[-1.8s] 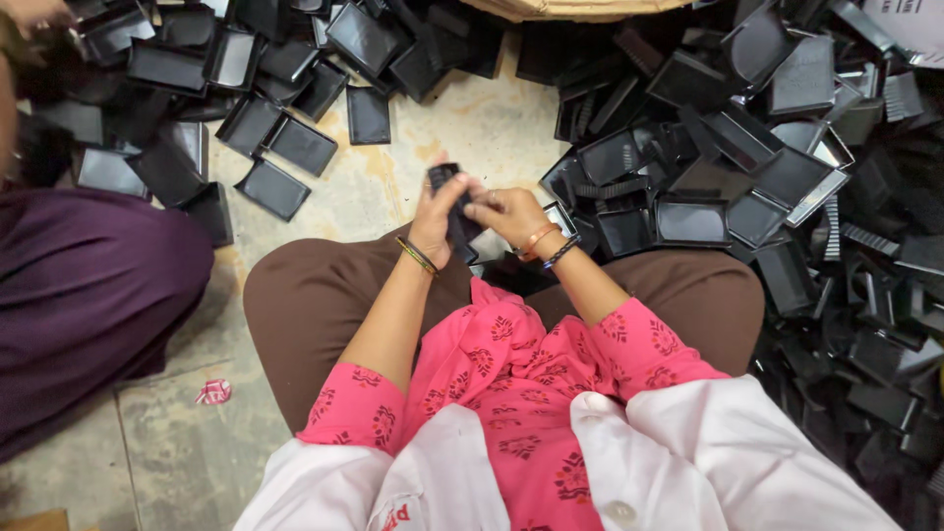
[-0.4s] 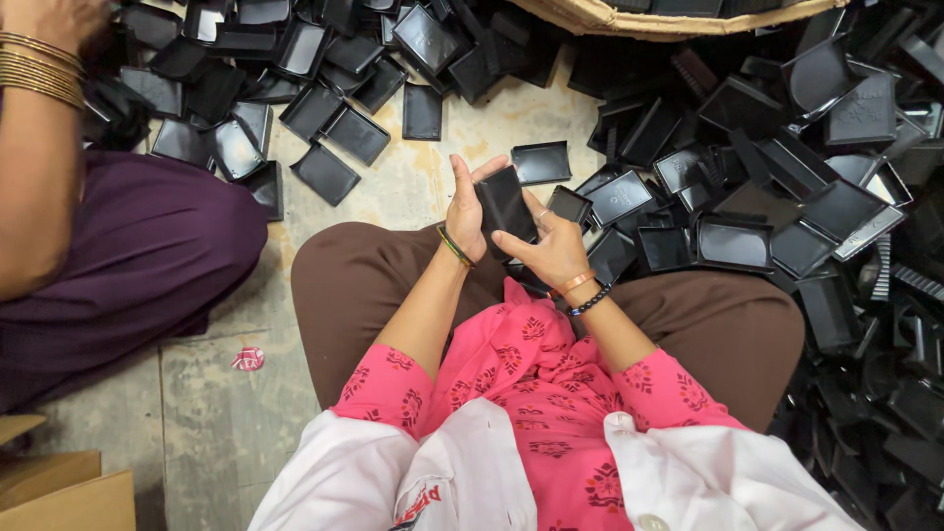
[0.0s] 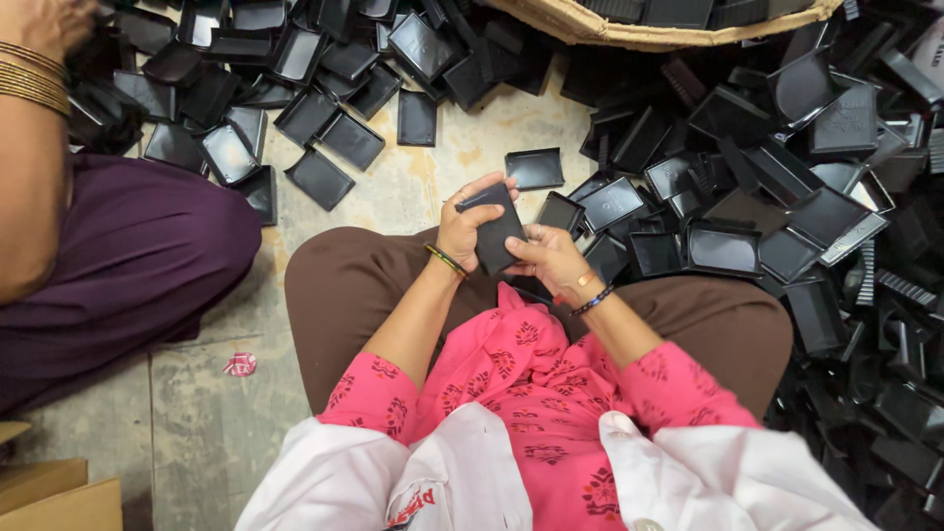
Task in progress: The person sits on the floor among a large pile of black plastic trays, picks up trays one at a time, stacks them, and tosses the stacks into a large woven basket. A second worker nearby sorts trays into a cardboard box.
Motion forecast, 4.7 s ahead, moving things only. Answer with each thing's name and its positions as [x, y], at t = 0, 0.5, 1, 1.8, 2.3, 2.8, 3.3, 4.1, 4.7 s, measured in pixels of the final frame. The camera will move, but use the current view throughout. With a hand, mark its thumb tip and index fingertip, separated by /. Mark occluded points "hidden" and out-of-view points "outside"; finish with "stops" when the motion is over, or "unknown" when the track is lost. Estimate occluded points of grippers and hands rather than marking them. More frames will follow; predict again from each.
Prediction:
black plastic tray: [534, 168] [532, 170] [444, 205] [473, 220] [479, 227] [505, 242] [574, 66] hidden hidden
black ribbed plastic lid: hidden hidden hidden [504, 176] [482, 218] [508, 234] [576, 64] hidden hidden
black plastic tray: hidden hidden [555, 200] [555, 200] [555, 200] [555, 200] [555, 200] [481, 200] [490, 214]
left hand: [498, 206]/[500, 169] [445, 163]/[446, 161] [428, 168]/[410, 142] [425, 165]/[481, 164] [427, 177]/[465, 186] [481, 177]/[481, 211] [428, 156]/[454, 172] [465, 178]/[461, 171] [463, 177]/[457, 179]
right hand: [508, 237]/[499, 231] [516, 182]/[513, 169] [480, 252]/[487, 219] [491, 216]/[509, 177] [488, 254]/[507, 218] [517, 230]/[523, 235] [583, 112]/[571, 116] [600, 137]/[672, 119] [553, 219]/[610, 185]

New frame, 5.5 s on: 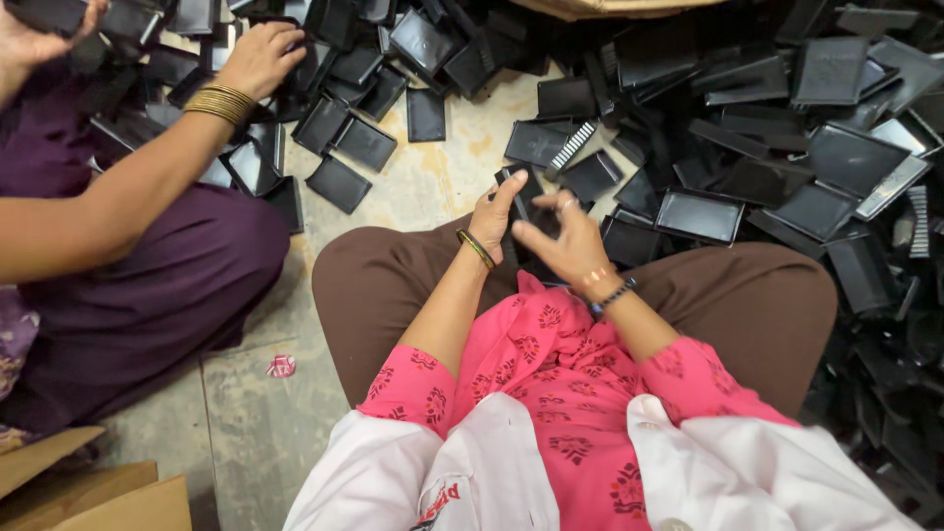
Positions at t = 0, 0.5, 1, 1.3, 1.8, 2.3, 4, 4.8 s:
black plastic tray: [519, 199] [511, 201] [548, 62] hidden hidden hidden hidden hidden
black plastic lid: [534, 207] [516, 201] [549, 60] hidden hidden hidden hidden hidden
black plastic tray: [590, 177] [590, 177] [590, 177] [592, 169] [489, 210] [493, 225] [536, 107] hidden
left hand: [508, 168]/[526, 175] [495, 172]/[511, 158] [461, 168]/[484, 154] [465, 170]/[488, 180] [488, 193]/[482, 173] [489, 191]/[481, 180] [480, 165]/[494, 148] [497, 175]/[491, 160]
right hand: [522, 230]/[539, 199] [512, 232]/[527, 194] [584, 133]/[583, 125] [570, 188]/[581, 182] [605, 169]/[634, 152] [643, 157]/[682, 120] [574, 131]/[574, 115] [522, 195]/[517, 186]

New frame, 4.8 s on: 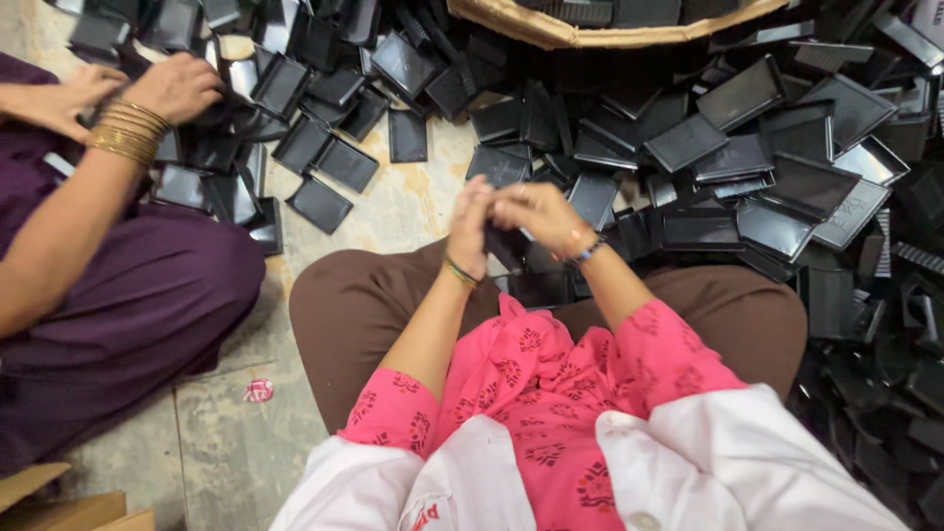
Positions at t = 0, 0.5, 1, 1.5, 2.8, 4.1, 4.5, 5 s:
black plastic tray: [503, 240] [520, 239] [474, 237] [475, 248] hidden hidden hidden hidden
black ribbed plastic lid: hidden [529, 231] [479, 232] [478, 243] hidden hidden hidden hidden
black plastic tray: hidden [499, 162] [499, 162] [499, 162] [499, 162] [478, 226] [468, 230] [490, 228]
black ribbed plastic lid: hidden hidden hidden hidden hidden [501, 187] [473, 225] [494, 224]
left hand: [479, 194]/[474, 179] [500, 199]/[506, 204] [425, 186]/[472, 195] [417, 183]/[455, 215] [448, 213]/[462, 220] [438, 175]/[489, 177] [420, 188]/[468, 187] [458, 181]/[476, 200]
right hand: [505, 215]/[500, 205] [528, 212]/[534, 185] [476, 248]/[483, 212] [482, 267]/[493, 242] unknown

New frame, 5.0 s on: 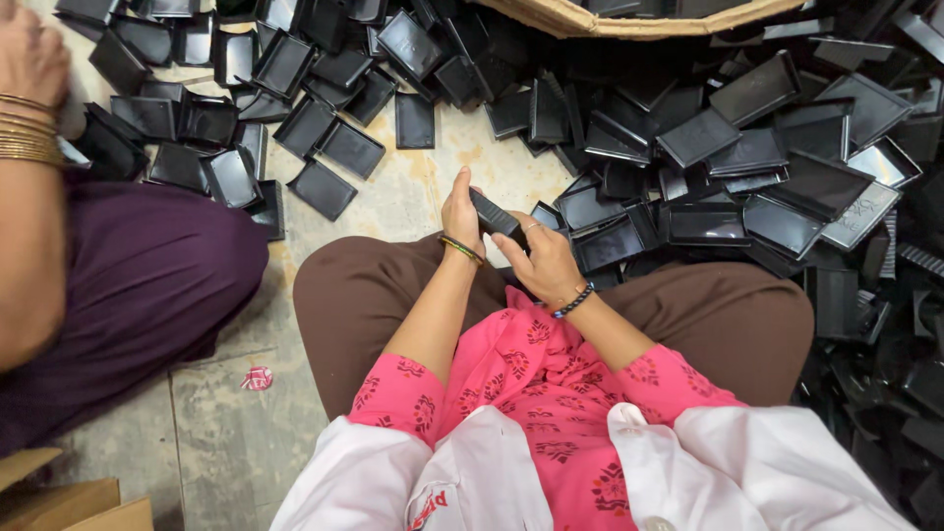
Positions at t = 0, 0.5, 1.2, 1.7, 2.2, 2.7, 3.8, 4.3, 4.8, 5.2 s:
black plastic tray: [494, 220] [547, 92] hidden hidden hidden hidden hidden hidden hidden hidden
black ribbed plastic lid: [497, 214] [551, 87] hidden hidden hidden hidden hidden hidden hidden hidden
black plastic tray: hidden hidden hidden hidden [506, 214] [484, 212] hidden hidden hidden hidden
black plastic tray: [546, 218] [546, 218] [546, 218] [546, 218] hidden hidden [517, 220] [484, 226] [498, 236] [500, 222]
black plastic lid: hidden hidden hidden hidden hidden hidden [575, 187] [568, 187] [515, 184] [505, 215]
left hand: [461, 168]/[479, 188] [429, 153]/[465, 186] [495, 183]/[495, 194] [493, 180]/[491, 190] [489, 175]/[506, 152] [446, 156]/[490, 162] [429, 156]/[455, 173] [479, 176]/[476, 168] [497, 173]/[500, 193] [458, 164]/[501, 167]
right hand: [501, 237]/[513, 211] [558, 143]/[562, 141] [588, 160]/[603, 115] [582, 143]/[595, 104] [542, 210]/[536, 219] [516, 190]/[530, 164] [498, 202]/[527, 211] [562, 206]/[566, 188] [511, 210]/[546, 163] [502, 237]/[517, 201]

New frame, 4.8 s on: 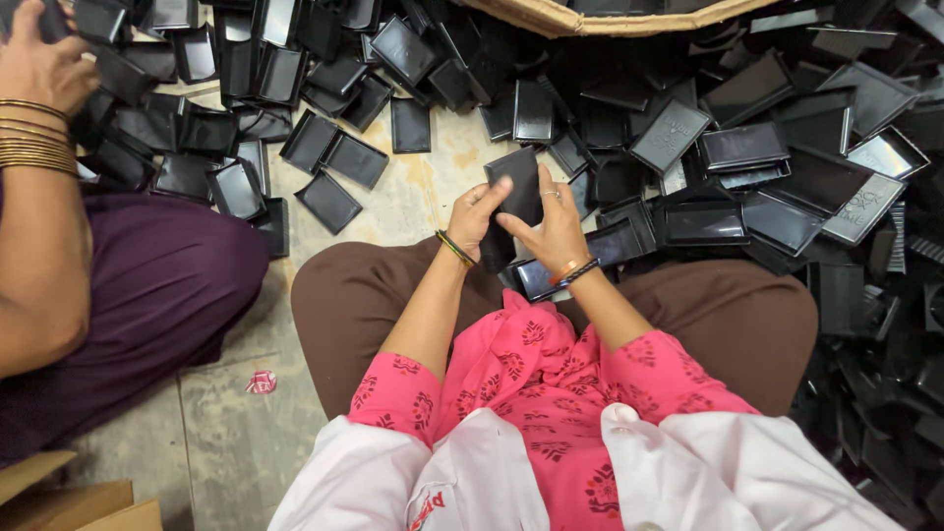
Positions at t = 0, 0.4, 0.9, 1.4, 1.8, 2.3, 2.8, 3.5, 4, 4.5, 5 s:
black plastic tray: [497, 236] [501, 223] [501, 209] hidden hidden hidden hidden hidden hidden hidden hidden
black plastic lid: [515, 186] [507, 217] [502, 206] hidden hidden hidden hidden hidden hidden hidden hidden
black plastic tray: [533, 111] [533, 111] [533, 111] [532, 112] [469, 207] [468, 207] [482, 204] [501, 202] hidden hidden hidden
black plastic lid: hidden hidden hidden hidden [508, 139] [491, 167] [487, 196] [502, 199] hidden hidden hidden
black plastic tray: hidden hidden hidden hidden hidden hidden hidden hidden hidden [497, 219] [498, 245]
left hand: [497, 175]/[502, 195] [459, 167]/[502, 169] [481, 177]/[487, 165] [450, 179]/[468, 187] [432, 181]/[457, 153] [411, 174]/[453, 162] [439, 168]/[472, 155] [499, 182]/[490, 153] [420, 167]/[441, 166] [499, 179]/[510, 186] [488, 181]/[511, 203]
right hand: [511, 211]/[546, 164] [503, 239]/[518, 203] [533, 204]/[527, 196] [504, 139]/[537, 94] [505, 182]/[493, 173] [483, 187]/[498, 156] [476, 202]/[493, 185] [521, 218]/[514, 205] [517, 102]/[527, 97] [510, 230]/[514, 231] [539, 192]/[539, 183]

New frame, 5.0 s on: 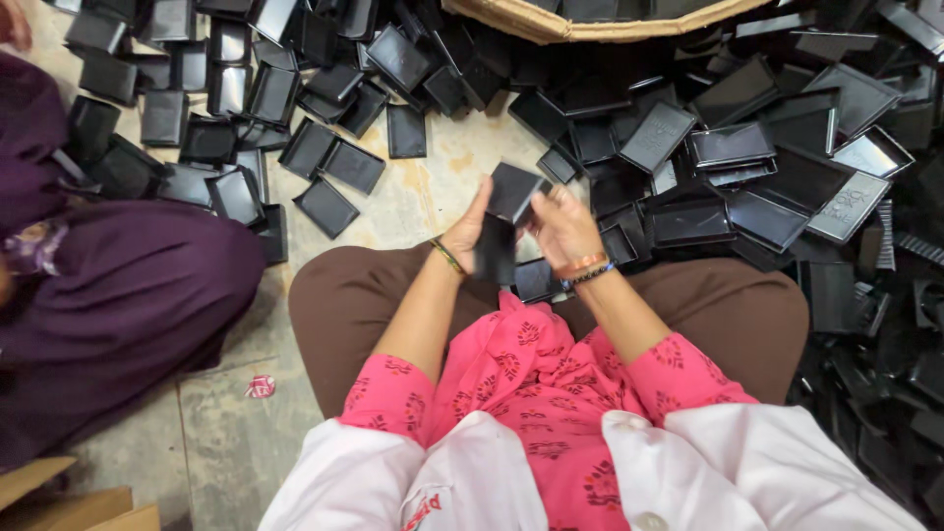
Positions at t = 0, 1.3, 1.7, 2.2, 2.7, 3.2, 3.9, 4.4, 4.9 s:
black plastic tray: [494, 248] [484, 233] [495, 197] hidden hidden hidden hidden hidden hidden
black ribbed plastic lid: [513, 193] [488, 229] [498, 194] hidden hidden hidden hidden hidden hidden
black plastic tray: hidden hidden hidden hidden hidden hidden [494, 241] [491, 223] [493, 207]
left hand: [483, 184]/[507, 206] [436, 182]/[488, 190] [436, 167]/[470, 194] [435, 182]/[469, 191] [436, 185]/[464, 194] [446, 180]/[460, 193] [481, 183]/[491, 191] [437, 174]/[489, 174] [487, 177]/[499, 172]
right hand: [533, 195]/[533, 186] [491, 265]/[506, 221] [523, 196]/[533, 208] [520, 231]/[525, 190] [542, 234]/[520, 197] [488, 207]/[500, 190] [531, 201]/[526, 185] [495, 233]/[511, 198] [522, 214]/[512, 199]

